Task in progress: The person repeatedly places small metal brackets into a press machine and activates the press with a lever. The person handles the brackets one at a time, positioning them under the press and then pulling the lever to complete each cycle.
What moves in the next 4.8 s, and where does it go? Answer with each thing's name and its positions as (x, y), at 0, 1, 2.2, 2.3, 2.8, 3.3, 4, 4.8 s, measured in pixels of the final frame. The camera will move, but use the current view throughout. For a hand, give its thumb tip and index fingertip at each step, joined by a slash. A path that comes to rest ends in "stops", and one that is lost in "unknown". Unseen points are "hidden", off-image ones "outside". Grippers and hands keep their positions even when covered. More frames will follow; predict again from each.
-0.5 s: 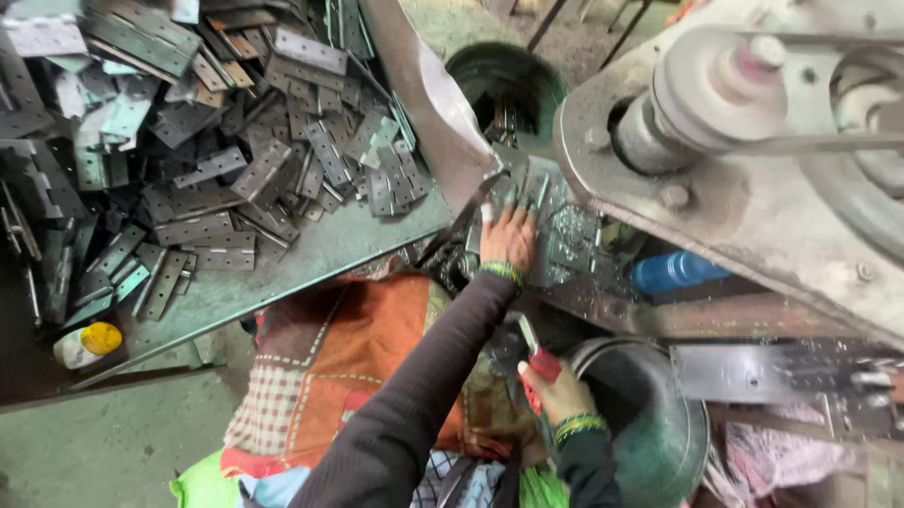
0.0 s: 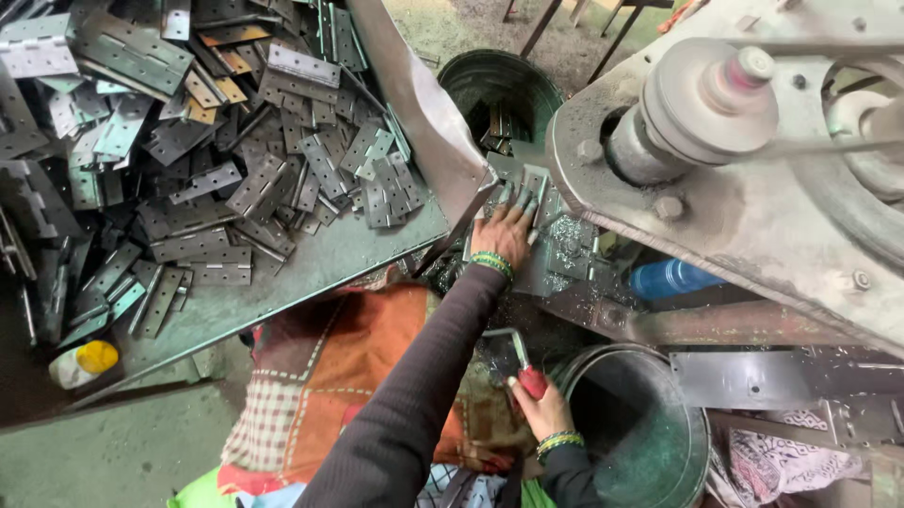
steel hinge: hidden (533, 262) (523, 238) (525, 237) (525, 236) (525, 233) (527, 221) (528, 202)
left hand: (525, 229)/(529, 202) (556, 307)/(547, 267) (521, 267)/(524, 247) (523, 262)/(526, 247) (523, 265)/(526, 246) (523, 255)/(524, 235) (524, 250)/(525, 226) (532, 244)/(529, 219)
right hand: (516, 377)/(530, 378) (520, 380)/(543, 382) (528, 376)/(561, 378) (519, 380)/(546, 380) (526, 378)/(552, 379) (529, 380)/(559, 383) (530, 378)/(553, 380) (511, 380)/(535, 375)

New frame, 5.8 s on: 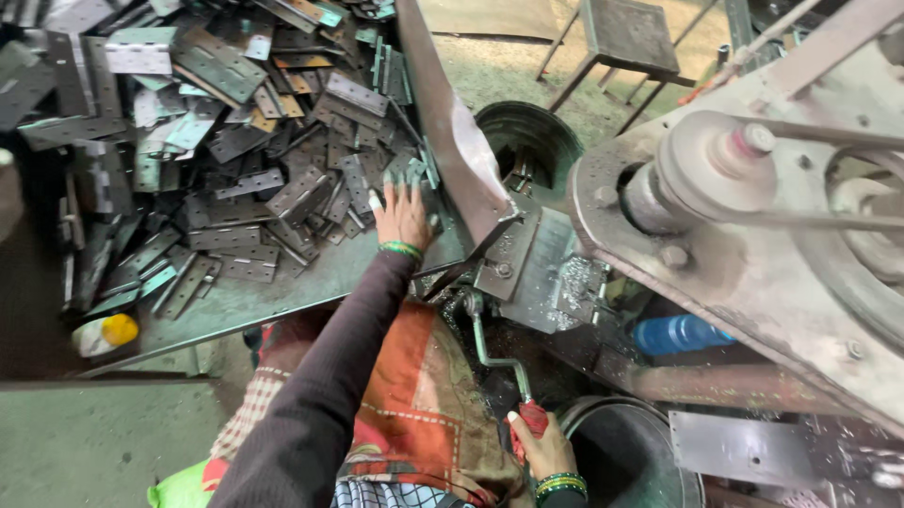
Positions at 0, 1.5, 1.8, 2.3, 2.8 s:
steel hinge: (407, 190) (535, 319) (538, 300) (535, 289) (536, 288)
left hand: (430, 222)/(415, 180) (525, 347)/(529, 305) (525, 327)/(525, 286) (527, 318)/(527, 287) (518, 311)/(522, 292)

